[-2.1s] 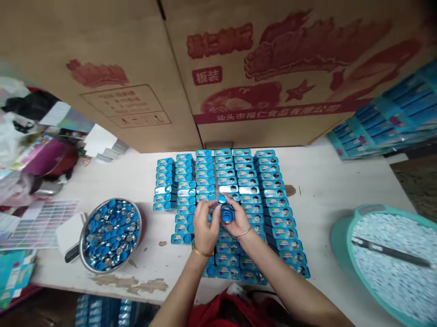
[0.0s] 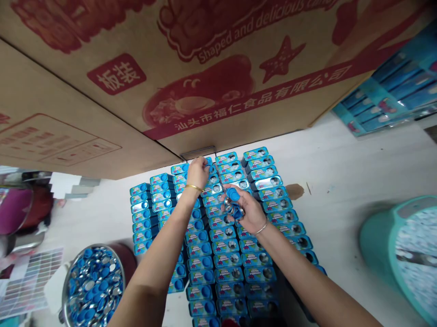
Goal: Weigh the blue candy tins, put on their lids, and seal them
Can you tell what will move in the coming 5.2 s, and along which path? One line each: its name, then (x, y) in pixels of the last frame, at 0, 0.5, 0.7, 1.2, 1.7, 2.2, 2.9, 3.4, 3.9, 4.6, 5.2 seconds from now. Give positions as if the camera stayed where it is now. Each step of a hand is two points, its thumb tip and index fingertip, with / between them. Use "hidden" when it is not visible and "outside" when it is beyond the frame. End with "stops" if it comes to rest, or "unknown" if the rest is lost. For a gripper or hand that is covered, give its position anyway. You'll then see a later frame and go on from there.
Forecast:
handful of blue round lids: (234, 204) (236, 208) (238, 211) (234, 216) (240, 215) (238, 223) (245, 225) (241, 224) (248, 235) (253, 252) (256, 247)
left hand: (208, 168)/(208, 169) (212, 170)/(205, 170) (213, 171)/(206, 169) (220, 189)/(222, 187) (215, 179)/(207, 180) (235, 209)/(229, 201) (215, 187)/(215, 188) (220, 188)/(212, 189) (219, 199)/(218, 199) (244, 247)/(247, 244) (227, 207)/(219, 208)
right hand: (235, 187)/(227, 186) (238, 190)/(228, 190) (240, 190)/(229, 190) (232, 198)/(227, 196) (234, 198)/(228, 196) (235, 203)/(226, 195) (238, 206)/(234, 202) (238, 208)/(236, 205) (241, 220)/(237, 218) (246, 228)/(242, 234) (250, 228)/(249, 236)

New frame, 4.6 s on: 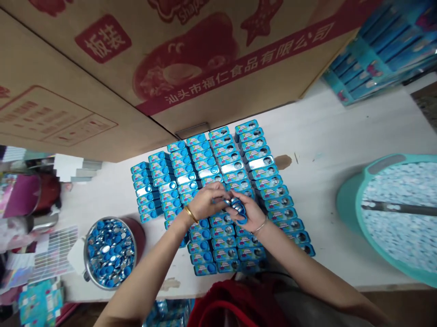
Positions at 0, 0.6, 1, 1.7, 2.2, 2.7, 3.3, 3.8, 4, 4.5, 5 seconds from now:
handful of blue round lids: (237, 207) (239, 204) (236, 213) (240, 215) (242, 237) (246, 235) (252, 247) (250, 260) (247, 269) (248, 273) (248, 268)
left hand: (229, 204)/(232, 202) (218, 178)/(210, 180) (233, 204)/(229, 204) (221, 186)/(215, 188) (222, 205)/(222, 206) (226, 200)/(220, 198) (226, 206)/(222, 205) (248, 249)/(250, 243) (246, 256)/(247, 255) (247, 254)/(245, 251) (244, 248)/(242, 248)
right hand: (231, 189)/(228, 195) (234, 188)/(234, 197) (231, 194)/(230, 203) (238, 198)/(234, 205) (237, 216)/(233, 223) (245, 217)/(238, 228) (245, 229)/(240, 230) (246, 226)/(239, 241) (240, 238)/(240, 250) (242, 238)/(239, 251) (238, 237)/(239, 255)

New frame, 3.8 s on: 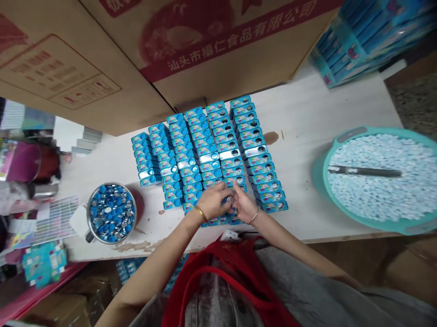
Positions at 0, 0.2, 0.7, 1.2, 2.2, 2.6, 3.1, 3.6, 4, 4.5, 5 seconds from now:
handful of blue round lids: (231, 205) (229, 213) (230, 214) (229, 212) (238, 219) (245, 230) (240, 218) (241, 222) (244, 244) (239, 258) hidden
left hand: (231, 199)/(233, 196) (229, 205)/(231, 205) (230, 203)/(228, 202) (228, 200)/(226, 201) (232, 203)/(229, 202) (231, 208)/(232, 206) (219, 191)/(217, 191) (225, 196)/(220, 194) (220, 203)/(220, 201) (227, 210)/(224, 204) (229, 236)/(233, 234)
right hand: (231, 180)/(224, 193) (225, 191)/(225, 200) (226, 189)/(224, 201) (223, 189)/(224, 205) (229, 206)/(230, 207) (232, 209)/(230, 212) (232, 204)/(235, 206) (229, 208)/(234, 210) (232, 222)/(228, 218) (235, 230)/(231, 238) (235, 230)/(235, 244)

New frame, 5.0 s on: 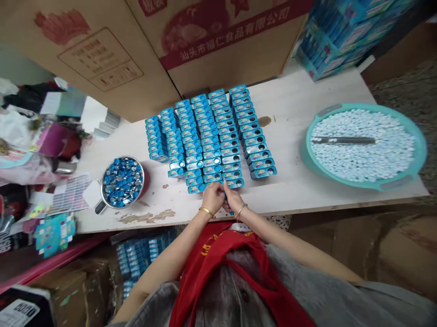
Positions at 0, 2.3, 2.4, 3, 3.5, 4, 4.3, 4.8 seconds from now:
handful of blue and silver lids: hidden hidden hidden hidden (124, 180) (140, 192) (147, 205) (244, 198)
right hand: (224, 178)/(224, 194) (223, 178)/(222, 176) (200, 179)/(200, 176) (125, 200)/(123, 192) (119, 182)/(121, 184) (136, 187)/(136, 189) (144, 201)/(145, 200) (238, 191)/(236, 191)

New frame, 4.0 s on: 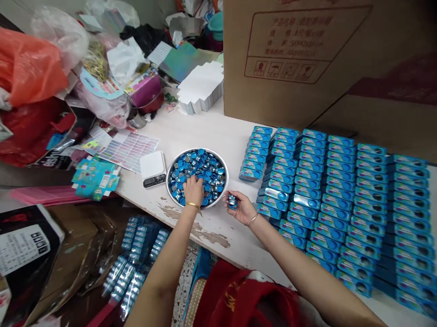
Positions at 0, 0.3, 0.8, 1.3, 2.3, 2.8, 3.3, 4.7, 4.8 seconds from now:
handful of blue and silver lids: (232, 201) (248, 232) outside outside outside outside outside outside outside
left hand: (202, 185)/(203, 182) (214, 191)/(212, 190) (371, 278)/(367, 277) (385, 280)/(367, 271) (386, 263)/(367, 264) (411, 280)/(393, 273) (388, 253)/(383, 247) outside/(430, 260) (418, 250)/(413, 250)
right hand: (230, 192)/(227, 194) (248, 224)/(242, 220) outside/(430, 324) outside outside outside/(435, 301) outside outside outside

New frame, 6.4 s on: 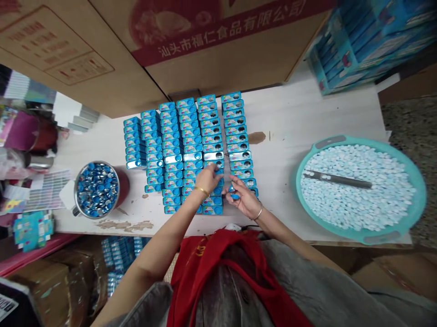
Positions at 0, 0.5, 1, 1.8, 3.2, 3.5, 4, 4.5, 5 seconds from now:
handful of blue and silver lids: (234, 193) (228, 187) (233, 188) (231, 175) hidden hidden hidden hidden hidden
small handful of blue lids: hidden hidden hidden hidden hidden hidden hidden (93, 194) (113, 214)
left hand: (223, 176)/(220, 173) (222, 176)/(223, 175) (219, 162)/(212, 163) (216, 152)/(212, 152) (218, 146)/(214, 149) (177, 180)/(177, 178) (123, 236)/(130, 236) (125, 231)/(130, 233) (94, 214)/(103, 215)
right hand: (230, 182)/(228, 176) (226, 174)/(226, 170) (231, 172)/(226, 167) (239, 157)/(229, 157) (215, 167)/(220, 146) (177, 200)/(178, 178) (105, 206)/(94, 196) (88, 199)/(91, 196) (110, 218)/(107, 214)

